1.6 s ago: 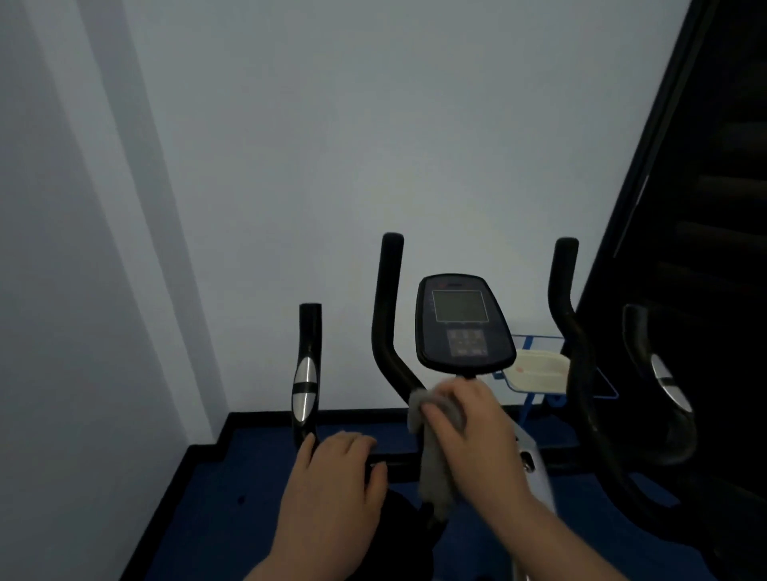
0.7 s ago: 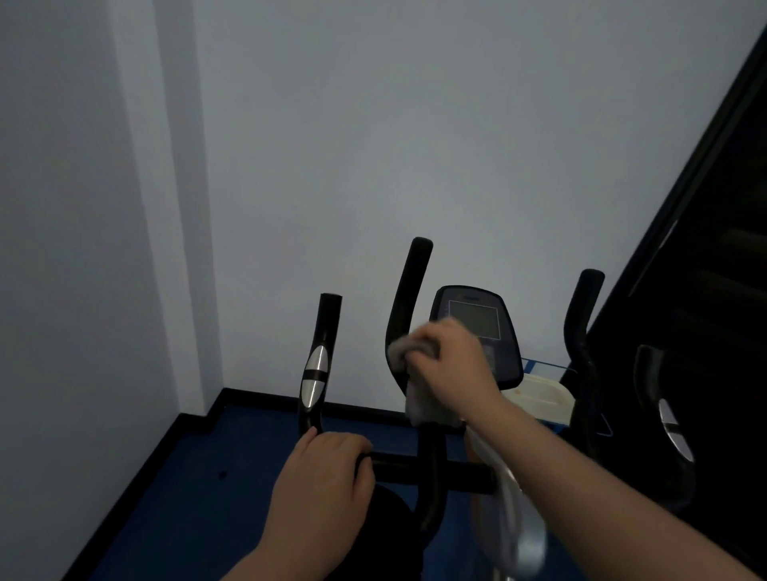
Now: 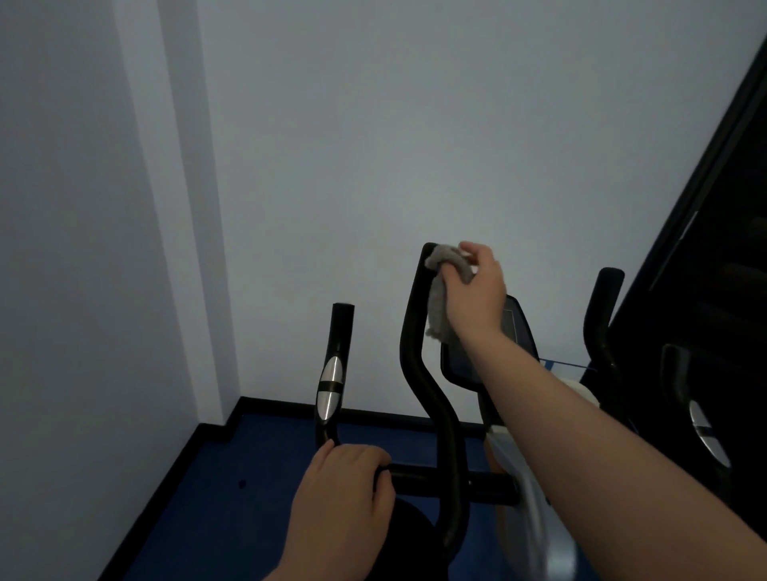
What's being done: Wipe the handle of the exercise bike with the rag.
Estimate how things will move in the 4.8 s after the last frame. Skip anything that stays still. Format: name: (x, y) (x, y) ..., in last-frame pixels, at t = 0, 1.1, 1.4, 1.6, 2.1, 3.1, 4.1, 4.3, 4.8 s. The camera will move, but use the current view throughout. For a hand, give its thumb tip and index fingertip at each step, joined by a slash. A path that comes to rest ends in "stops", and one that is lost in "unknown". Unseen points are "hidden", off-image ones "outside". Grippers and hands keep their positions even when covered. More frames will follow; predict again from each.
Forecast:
gray rag: (443, 285) (401, 307) (416, 322) (405, 346) (433, 417) (464, 528) (463, 533) (475, 469) (466, 458)
left hand: (391, 454)/(404, 443) (391, 458)/(404, 449) (389, 460)/(400, 457) (385, 459)/(397, 446) (385, 464)/(399, 455) (382, 472)/(396, 458) stops
right hand: (449, 261)/(452, 249) (407, 298)/(406, 301) (406, 301)/(405, 298) (399, 340)/(398, 337) (437, 414)/(425, 403) (450, 523)/(444, 499) (455, 526)/(456, 505) (482, 445)/(481, 436) (477, 432)/(468, 435)

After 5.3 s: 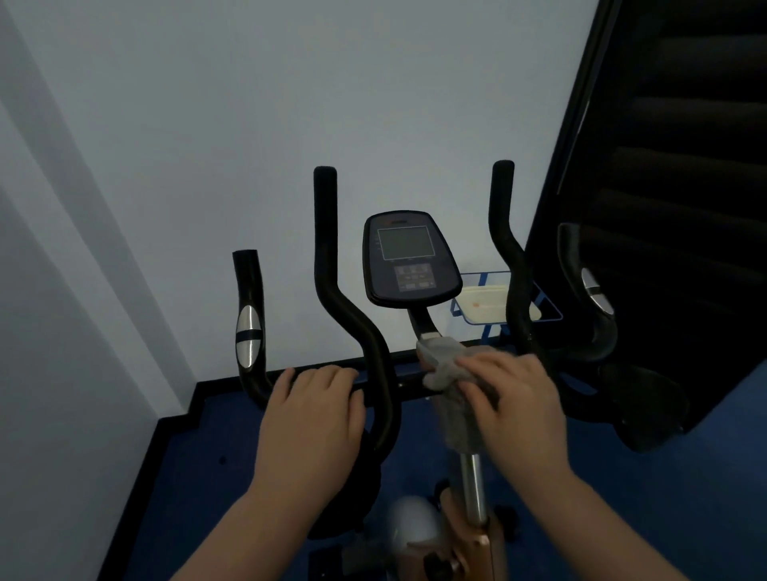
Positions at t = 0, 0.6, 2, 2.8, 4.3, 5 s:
gray rag: (452, 393) (436, 374) (427, 384) (376, 364) (406, 412) (339, 397)
left hand: (353, 399)/(358, 383) (337, 441)/(348, 414) (342, 446)/(351, 423) (310, 392)/(325, 379) (299, 404)/(318, 383) (288, 422)/(263, 374)
right hand: (465, 386)/(460, 358) (442, 359)/(421, 356) (419, 386)/(415, 372) (376, 371)/(370, 349) (404, 411)/(393, 385) (335, 406)/(317, 393)

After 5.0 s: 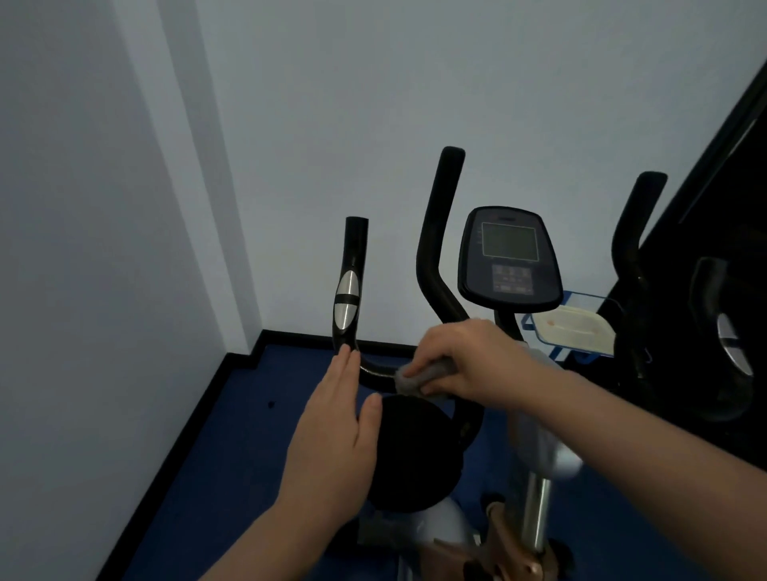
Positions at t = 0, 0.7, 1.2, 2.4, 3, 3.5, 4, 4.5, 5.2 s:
gray rag: (422, 379) (352, 325) (348, 247) (401, 369) (396, 372) (347, 339) (358, 283) (366, 305) (404, 371)
left hand: (376, 390)/(357, 338) (371, 400)/(313, 350) (375, 394)/(356, 349) (370, 407)/(327, 346) (374, 412)/(337, 352) (374, 407)/(341, 350) (382, 401)/(382, 361) (379, 404)/(368, 351) (377, 413)/(349, 348)
right hand: (416, 387)/(401, 369) (345, 319)/(344, 305) (346, 234)/(345, 230) (396, 380)/(382, 367) (389, 387)/(380, 366) (337, 333)/(337, 326) (342, 258)/(347, 253) (341, 298)/(351, 285) (397, 384)/(384, 368)

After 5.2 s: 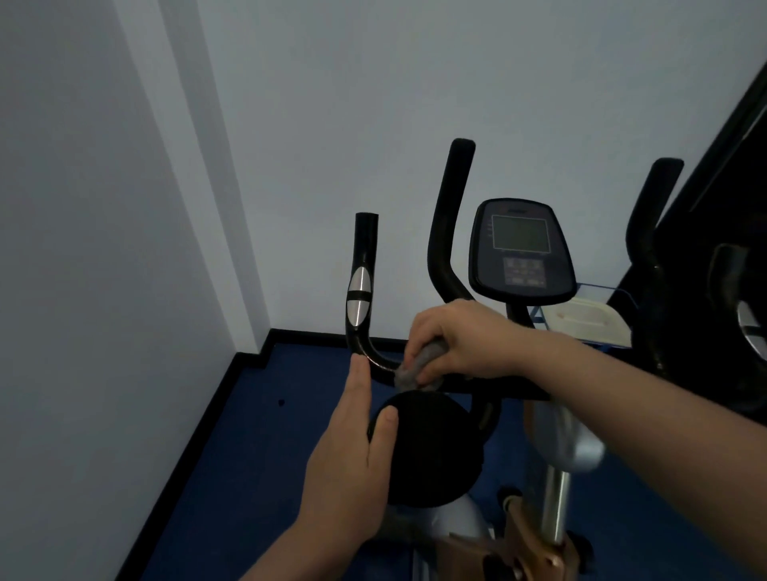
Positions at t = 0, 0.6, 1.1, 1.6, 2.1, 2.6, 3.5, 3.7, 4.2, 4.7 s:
gray rag: (419, 368) (363, 335) (362, 276) (359, 262) (364, 336) (374, 348) (508, 389) (500, 414) (497, 437) (425, 371)
left hand: (396, 411)/(365, 346) (399, 400)/(356, 346) (397, 415)/(361, 350) (400, 405)/(367, 354) (388, 410)/(337, 346) (391, 411)/(350, 349) (405, 370)/(416, 349) (405, 373)/(418, 352) (402, 373)/(415, 352) (380, 383)/(404, 379)
right hand: (413, 381)/(399, 365) (354, 333)/(354, 323) (354, 262)/(353, 257) (351, 249)/(349, 243) (355, 343)/(351, 325) (366, 358)/(365, 337) (498, 369)/(499, 357) (487, 405)/(483, 384) (474, 425)/(467, 407) (429, 352)/(425, 358)

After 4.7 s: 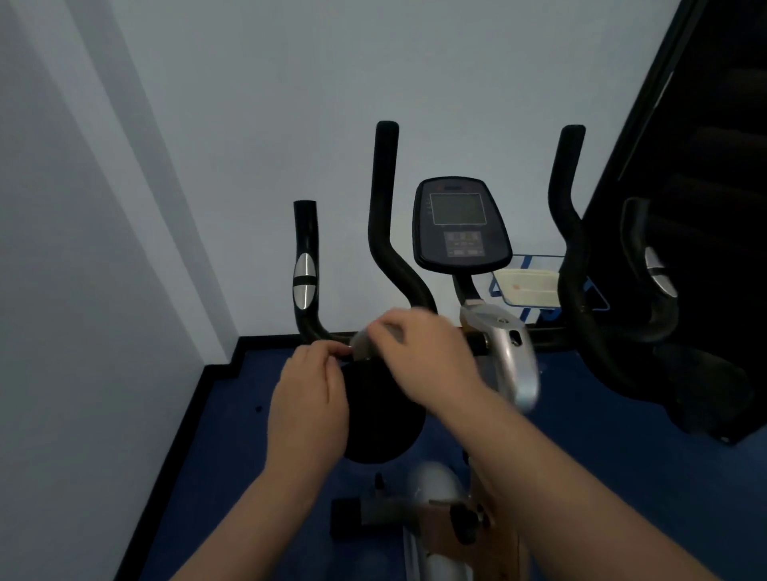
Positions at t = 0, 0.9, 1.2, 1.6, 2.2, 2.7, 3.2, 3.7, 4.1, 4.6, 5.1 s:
gray rag: (369, 340) (358, 348) (357, 349) (356, 351) (354, 354) (391, 348) (389, 367) (381, 392) (348, 393) (350, 389) (344, 368)
left hand: (328, 357)/(351, 351) (327, 360)/(351, 364) (328, 361)/(351, 366) (328, 360)/(353, 371) (326, 359)/(348, 375) (335, 362)/(363, 369) (338, 364)/(363, 372) (330, 366)/(361, 371) (329, 361)/(360, 377) (327, 362)/(361, 369) (330, 364)/(360, 376)
right hand: (369, 321)/(369, 329) (364, 334)/(375, 343) (382, 345)/(397, 361) (389, 349)/(398, 364) (361, 332)/(370, 338) (418, 345)/(401, 356) (384, 387)/(377, 354) (350, 441)/(348, 388) (333, 428)/(324, 369) (342, 405)/(338, 358) (342, 377)/(347, 341)

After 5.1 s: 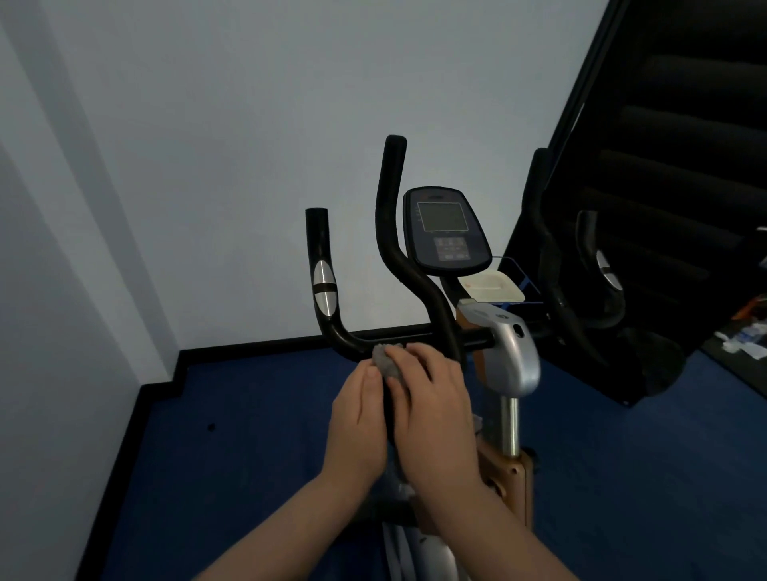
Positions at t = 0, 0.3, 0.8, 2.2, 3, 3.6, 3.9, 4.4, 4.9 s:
gray rag: (389, 369) (404, 394) (407, 360) (430, 390) (451, 340) (489, 303) (453, 306) (464, 334) (456, 316)
left hand: (375, 367)/(404, 375) (373, 368)/(403, 375) (390, 345)/(417, 358) (386, 354)/(413, 366) (405, 334)/(400, 322) stops
right hand: (390, 378)/(388, 344) (401, 426)/(400, 382) (399, 420)/(391, 371) (428, 354)/(424, 351) (460, 333)/(451, 311) (503, 289)/(505, 266) (448, 311)/(454, 304) (449, 337)/(454, 325) (439, 322)/(441, 299)

